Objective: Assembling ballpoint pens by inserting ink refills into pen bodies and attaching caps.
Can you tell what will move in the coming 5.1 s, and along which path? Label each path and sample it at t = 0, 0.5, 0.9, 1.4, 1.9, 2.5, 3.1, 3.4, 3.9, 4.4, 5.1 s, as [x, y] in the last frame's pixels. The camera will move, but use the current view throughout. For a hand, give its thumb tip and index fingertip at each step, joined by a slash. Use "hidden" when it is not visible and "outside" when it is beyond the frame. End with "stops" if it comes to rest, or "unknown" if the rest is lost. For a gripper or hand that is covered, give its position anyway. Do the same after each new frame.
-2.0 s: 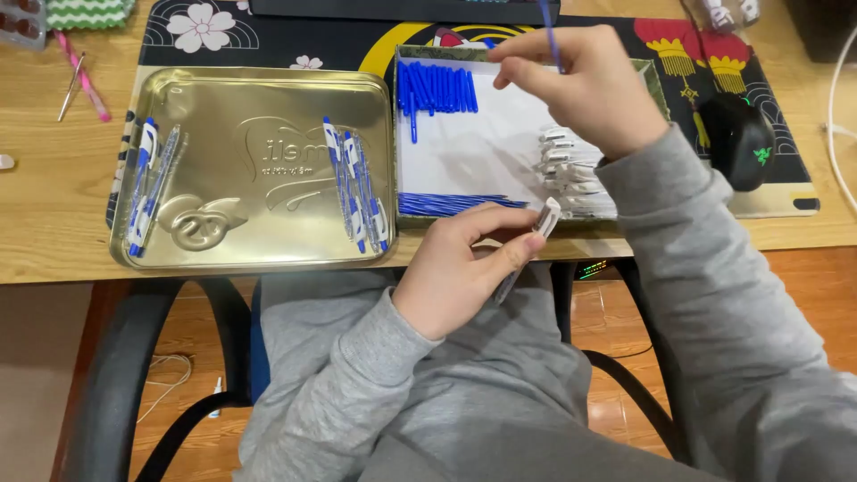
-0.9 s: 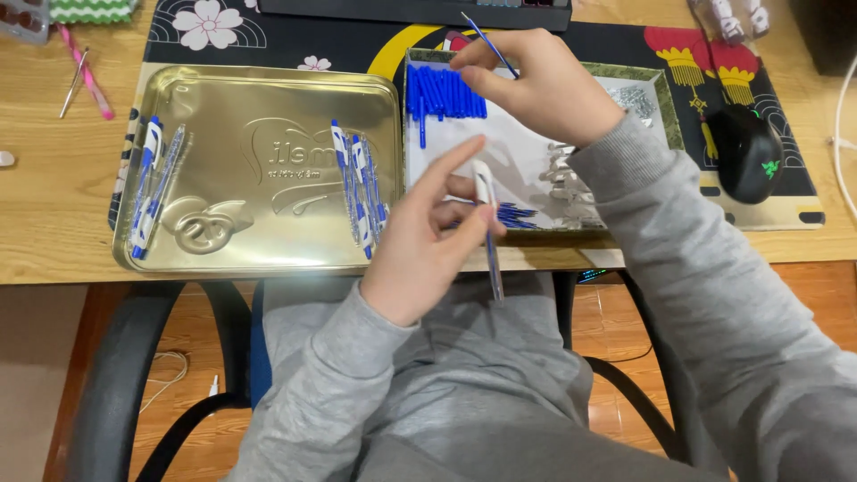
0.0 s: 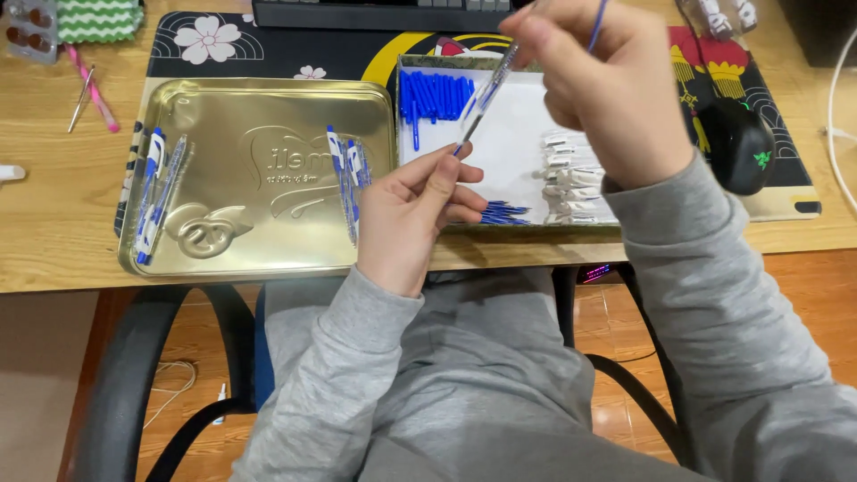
blue ink refill: [599, 24] [623, 37] [642, 46] [669, 45] [649, 69] [697, 53] [637, 139] [636, 151] [636, 134] [621, 137] [608, 136]
clear pen body with white clip: [493, 83] [648, 29] [604, 69] [667, 61] [649, 77] [659, 68] [633, 147] [625, 158] hidden hidden hidden
clear pen body with white clip: [165, 198] [165, 198] [165, 198] [165, 198] [165, 198] [165, 198] [165, 198] [165, 198] [165, 198] [165, 198] [183, 163]
blue ink refill: [463, 141] [488, 116] [505, 115] [452, 201] hidden hidden hidden hidden hidden hidden hidden
left hand: [450, 158]/[470, 152] [461, 160]/[470, 146] [469, 160]/[479, 147] [437, 191]/[437, 204] [497, 227]/[462, 224] [486, 233]/[472, 209] [485, 236]/[470, 212] [485, 237]/[470, 215] [407, 170]/[403, 138] [234, 178]/[208, 152] [227, 177]/[213, 155]
right hand: [527, 21]/[507, 30] outside [567, 53]/[549, 70] [652, 76]/[657, 108] [641, 95]/[652, 122] [665, 71]/[638, 81] [624, 163]/[620, 156] [616, 172]/[613, 164] [615, 146]/[606, 144] [603, 147]/[608, 149] [591, 148]/[597, 151]

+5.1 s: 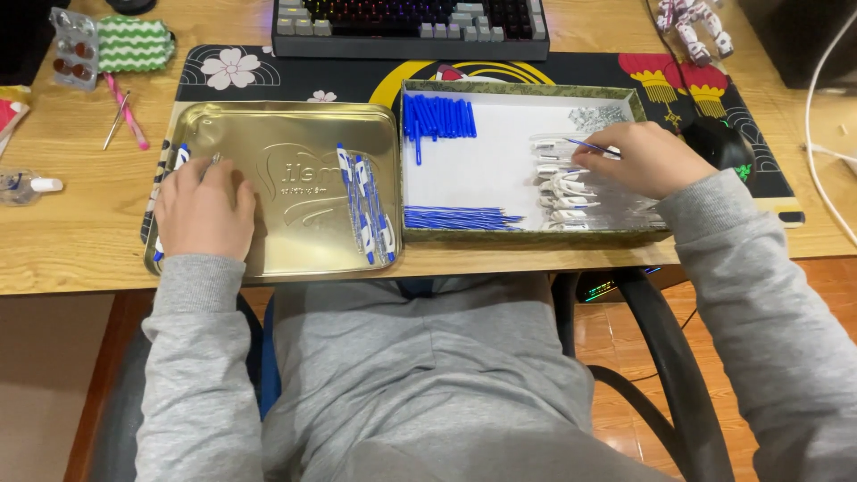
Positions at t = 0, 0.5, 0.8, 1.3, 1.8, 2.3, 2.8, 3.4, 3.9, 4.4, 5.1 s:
blue ink refill: [592, 147] [599, 144] [603, 142] [604, 143] [627, 124] [590, 131] [598, 115] [560, 161] [527, 184] [545, 154] [590, 123]
clear pen body with white clip: [209, 166] [206, 177] [229, 191] [235, 197] [273, 157] [512, 166] [467, 198] [473, 195] [460, 180] [469, 197] [490, 197]
blue plastic pen plunger: hidden hidden hidden hidden hidden [577, 140] hidden hidden [402, 125] [431, 137] [513, 162]
left hand: [243, 186]/[230, 167] [207, 184]/[205, 165] [203, 183]/[207, 163] [248, 187]/[233, 193] [260, 125]/[257, 116] [448, 194]/[442, 179] [468, 186]/[480, 173] [455, 176]/[463, 168] [444, 171]/[443, 164] [469, 189]/[471, 186] [499, 217]/[481, 213]
right hand: [576, 158]/[583, 162] [588, 152]/[612, 175] [590, 146]/[621, 173] [588, 147]/[615, 170] [604, 119]/[602, 139] [531, 164]/[530, 153] [574, 112]/[529, 108] [523, 159]/[492, 161] [488, 179]/[469, 170] [526, 149]/[486, 173] [530, 140]/[513, 147]

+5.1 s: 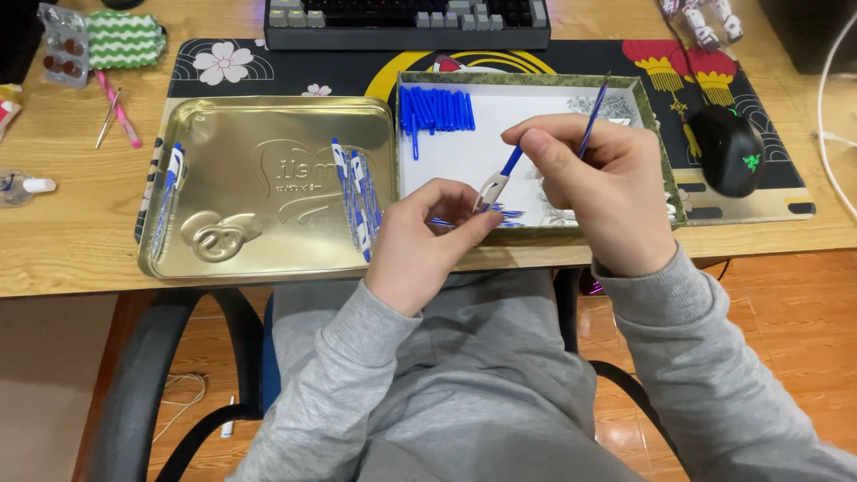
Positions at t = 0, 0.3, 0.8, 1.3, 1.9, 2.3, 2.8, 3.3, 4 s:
blue ink refill: [592, 118] [629, 91] [593, 39] [437, 75] [452, 74] [476, 137] [546, 34] [579, 31] [624, 26]
clear pen body with white clip: [487, 197] [500, 209] [474, 232] [466, 223] [411, 198] [390, 147] [482, 80] [637, 21] [596, 77]
blue ink refill: hidden hidden hidden hidden hidden hidden [455, 155] [484, 99] [491, 131]
blue plastic pen plunger: [512, 159] [537, 144] [534, 67] [439, 107] hidden hidden hidden hidden hidden
left hand: [498, 216]/[480, 211] [498, 225]/[501, 214] [481, 231]/[484, 224] [467, 234]/[473, 223] [409, 186]/[400, 157] [360, 139]/[339, 125] [451, 176]/[462, 181] [443, 175]/[455, 177] [452, 162]/[459, 158]
right hand: [530, 136]/[512, 144] [564, 111]/[540, 122] [558, 63]/[540, 68] [438, 96]/[431, 95] [423, 99]/[434, 117] [455, 173]/[443, 179] [487, 55]/[477, 67] outside [554, 23]/[538, 37]

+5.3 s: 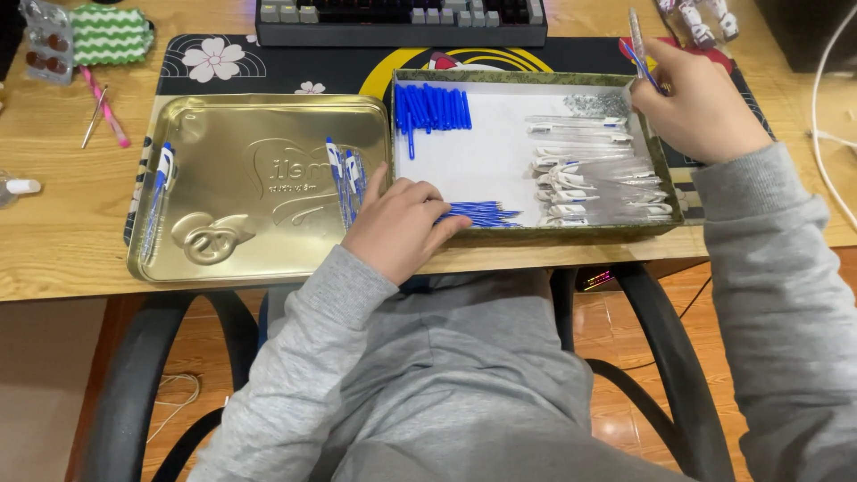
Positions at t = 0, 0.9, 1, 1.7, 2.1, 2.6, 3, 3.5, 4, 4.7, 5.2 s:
blue ink refill: [640, 66] [619, 152] [616, 156] [628, 151] [620, 148] [633, 132] [629, 118] [639, 102] [535, 169] [562, 143] [552, 101]
clear pen body with white clip: [640, 60] [616, 168] [615, 173] [609, 176] hidden hidden hidden hidden hidden hidden hidden
clear pen body with white clip: [157, 202] [157, 202] [157, 202] [157, 202] [157, 202] [167, 178] [181, 185] [435, 178] [463, 163] [466, 173] [482, 178]
blue plastic pen plunger: hidden hidden hidden hidden hidden hidden [175, 149] [379, 102] [397, 95] [431, 92] [509, 131]
left hand: [467, 224]/[445, 223] [463, 228]/[447, 218] [462, 229]/[447, 219] [452, 216]/[450, 189] [244, 166]/[211, 143] [218, 178]/[195, 158] [177, 190]/[180, 172] [412, 145]/[410, 111] [436, 134]/[432, 98] [453, 148]/[451, 120] [491, 184]/[488, 165]
right hand: [645, 87]/[643, 85] [593, 176]/[609, 185] [595, 184]/[597, 179] [600, 185]/[595, 184] [601, 175]/[593, 177] [614, 148]/[603, 151] [610, 134]/[600, 138] [606, 93]/[565, 83] [494, 162]/[468, 140] [526, 136]/[480, 147] [506, 131]/[508, 137]

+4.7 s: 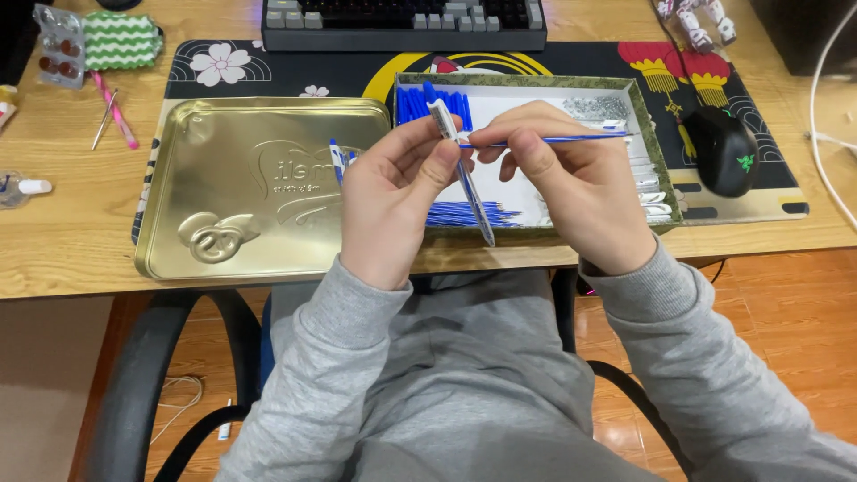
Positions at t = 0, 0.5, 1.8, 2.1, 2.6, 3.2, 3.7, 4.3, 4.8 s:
blue ink refill: [556, 139] [547, 100] [405, 91] [430, 70] [502, 110] [524, 61] [544, 15] [614, 60] [599, 81]
clear pen body with white clip: [462, 167] [478, 172] [422, 222] [414, 216] [410, 126] [498, 14] [531, 61] [615, 66] [604, 83]
blue ink refill: hidden hidden hidden hidden hidden [460, 103] [453, 82] [429, 202] [461, 189]
blue plastic pen plunger: [430, 92] [506, 129] [421, 117] hidden hidden hidden hidden hidden hidden
left hand: [451, 146]/[450, 119] [489, 181]/[485, 163] [441, 196]/[449, 177] [423, 179]/[422, 152] [358, 126]/[352, 107] [435, 158]/[443, 147] [427, 147]/[434, 141] [418, 204]/[419, 209] [483, 225]/[451, 232]
right hand: [520, 132]/[478, 145] [502, 130]/[504, 135] [410, 109]/[405, 106] [416, 89]/[418, 97] [462, 135]/[447, 125] [577, 11]/outside [485, 11]/[472, 30] [605, 80]/[634, 97] [601, 98]/[618, 106]

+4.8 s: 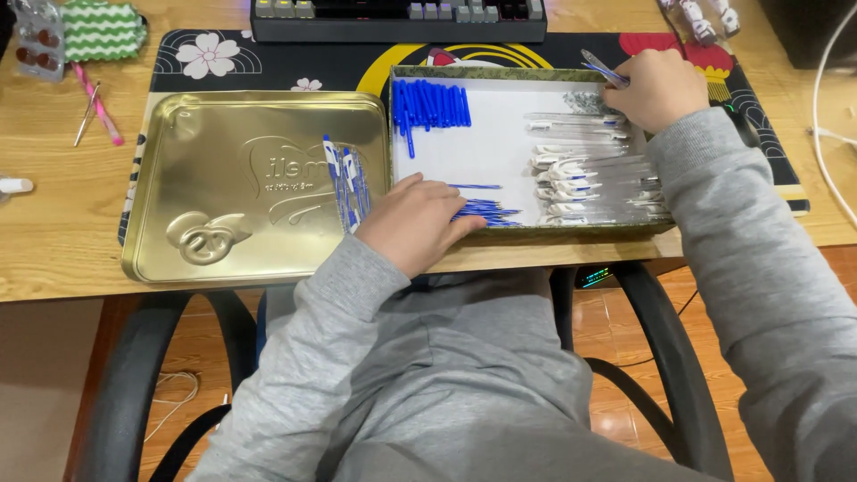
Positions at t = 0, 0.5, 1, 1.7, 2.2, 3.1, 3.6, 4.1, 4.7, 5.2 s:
blue ink refill: [603, 74] [604, 74] [585, 59] [649, 55] [607, 95] [591, 126] [594, 114] stops
clear pen body with white clip: [609, 76] [608, 75] [590, 45] [611, 67] [601, 109] hidden hidden hidden hidden hidden
left hand: [485, 223]/[451, 230] [483, 223]/[448, 224] [467, 239]/[452, 217] [462, 237]/[462, 197] [463, 237]/[463, 194] [305, 174]/[273, 146] [246, 174]/[198, 156] [258, 165]/[231, 149] [381, 173]/[378, 141] [374, 188]/[369, 154]
right hand: [605, 92]/[621, 99] [602, 95]/[621, 102] [589, 72]/[588, 40] [601, 74]/[601, 78] [584, 121]/[583, 121] [583, 138]/[583, 138] [582, 122]/[615, 142] [583, 122]/[588, 136] [587, 123]/[583, 136] [594, 124]/[592, 138]

